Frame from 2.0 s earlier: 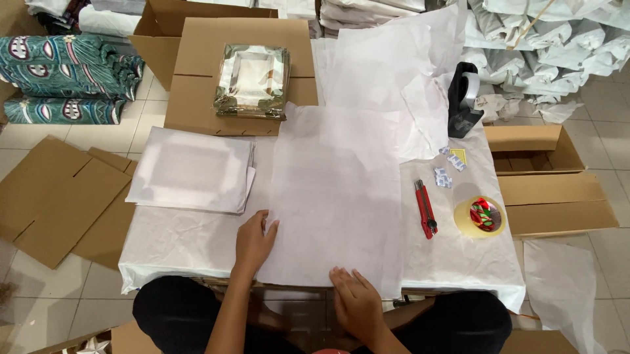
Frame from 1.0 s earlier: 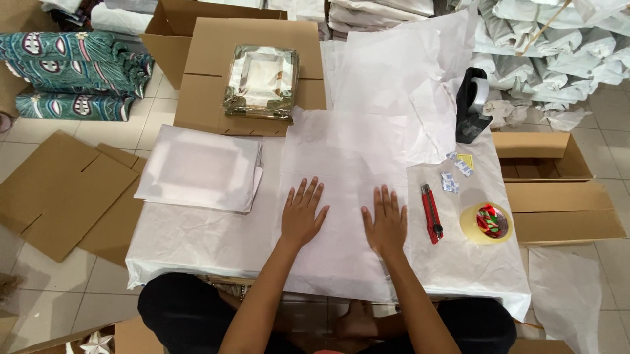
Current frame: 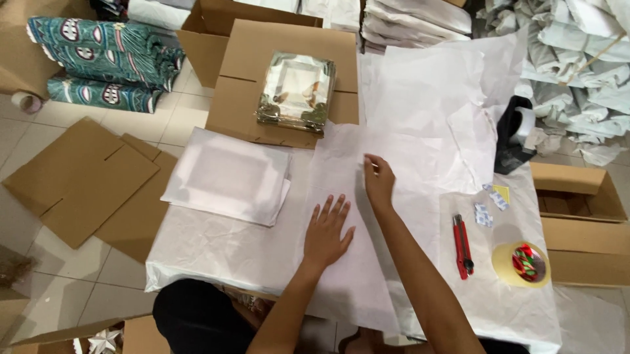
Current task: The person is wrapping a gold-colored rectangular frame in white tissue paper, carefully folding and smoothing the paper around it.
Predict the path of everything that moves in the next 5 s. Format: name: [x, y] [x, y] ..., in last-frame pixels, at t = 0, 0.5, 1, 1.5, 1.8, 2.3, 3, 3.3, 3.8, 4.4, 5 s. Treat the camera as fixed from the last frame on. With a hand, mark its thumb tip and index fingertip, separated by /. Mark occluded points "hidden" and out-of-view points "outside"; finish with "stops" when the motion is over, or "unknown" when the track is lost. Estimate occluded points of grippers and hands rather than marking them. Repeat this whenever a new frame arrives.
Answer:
gold picture frame in clear plastic: [296, 87] [296, 87] [295, 85] [327, 101] [376, 165] [372, 219] [378, 216] [374, 216] stops
left hand: [354, 226]/[349, 203] [353, 227]/[347, 200] [352, 227]/[348, 202] [349, 228]/[344, 208] [349, 230]/[341, 208] [311, 193]/[327, 194] [342, 206]/[334, 187] [333, 205]/[327, 188] [335, 205]/[329, 189] [334, 204]/[330, 194] [334, 215]/[335, 198]
right hand: [367, 158]/[365, 155] [315, 114]/[318, 124] [310, 108]/[313, 114] [364, 132]/[367, 140] [437, 174]/[438, 175] [428, 261]/[432, 246] [419, 247]/[429, 235] [413, 248]/[422, 237] [412, 250]/[422, 236] [411, 248]/[420, 235] [394, 254]/[411, 236]

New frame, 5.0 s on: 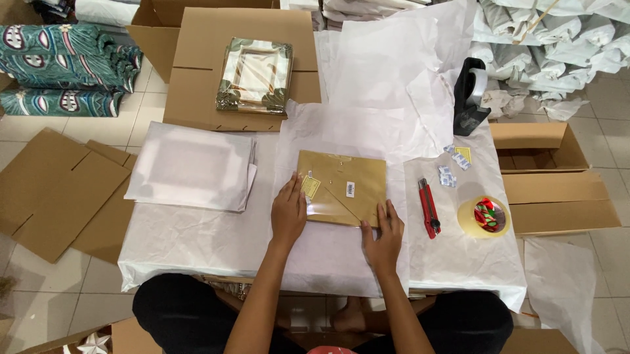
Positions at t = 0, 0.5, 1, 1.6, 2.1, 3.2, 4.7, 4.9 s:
left hand: [302, 193]/[302, 176] [364, 194]/[368, 173] [377, 201]/[382, 184] [391, 186]/[377, 185] [385, 160]/[379, 158] [383, 118]/[384, 123] [382, 203]/[387, 185] [382, 203]/[387, 185]
right hand: [364, 222]/[379, 204] [363, 220]/[378, 203] [395, 230]/[411, 223] [380, 226]/[381, 208] [380, 226]/[379, 207] [384, 227]/[383, 207] [391, 268]/[384, 270] [388, 279]/[384, 286]

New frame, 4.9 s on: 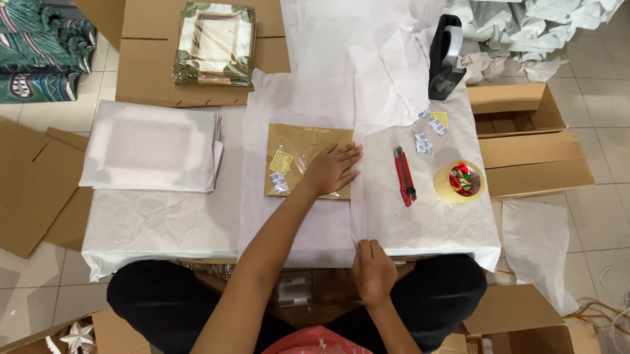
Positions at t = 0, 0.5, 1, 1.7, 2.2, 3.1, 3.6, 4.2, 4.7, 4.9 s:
white tissue paper sheet: [305, 168] [306, 168] [305, 168] [304, 169] [306, 171] [310, 169] [311, 170] [314, 169] [321, 172] [322, 173]
left hand: [357, 172]/[363, 153] [357, 172]/[362, 153] [358, 173]/[363, 154] [346, 162]/[347, 155] [257, 164]/[243, 161] [275, 169]/[272, 142] [279, 157]/[286, 143] [281, 165]/[286, 142] [283, 167]/[286, 146] [282, 166]/[285, 141]
right hand: [365, 247]/[362, 254] [357, 266]/[356, 264] [367, 272]/[359, 269] [356, 166]/[350, 150] [356, 166]/[350, 151] [357, 167]/[350, 151] [356, 167]/[350, 151] [318, 161]/[307, 148] [270, 113]/[283, 110] [278, 104]/[286, 101]

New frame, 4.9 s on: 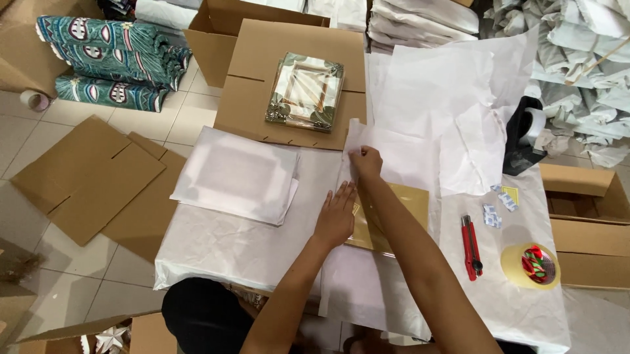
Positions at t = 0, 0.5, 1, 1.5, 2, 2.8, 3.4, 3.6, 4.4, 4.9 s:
left hand: [349, 213]/[356, 190] [349, 214]/[356, 190] [349, 214]/[356, 191] [348, 214]/[356, 191] [349, 217]/[355, 196] [357, 279]/[338, 245] [327, 256]/[333, 242] [333, 241]/[341, 228] [334, 251]/[342, 242] [328, 251]/[342, 243]
right hand: [350, 152]/[356, 150] [348, 138]/[355, 140] [350, 130]/[357, 130] [349, 127]/[355, 126] [341, 155]/[344, 137] [338, 152]/[345, 133] [339, 153]/[345, 135] [338, 152]/[344, 135] [447, 168]/[436, 146] [437, 257]/[433, 237]

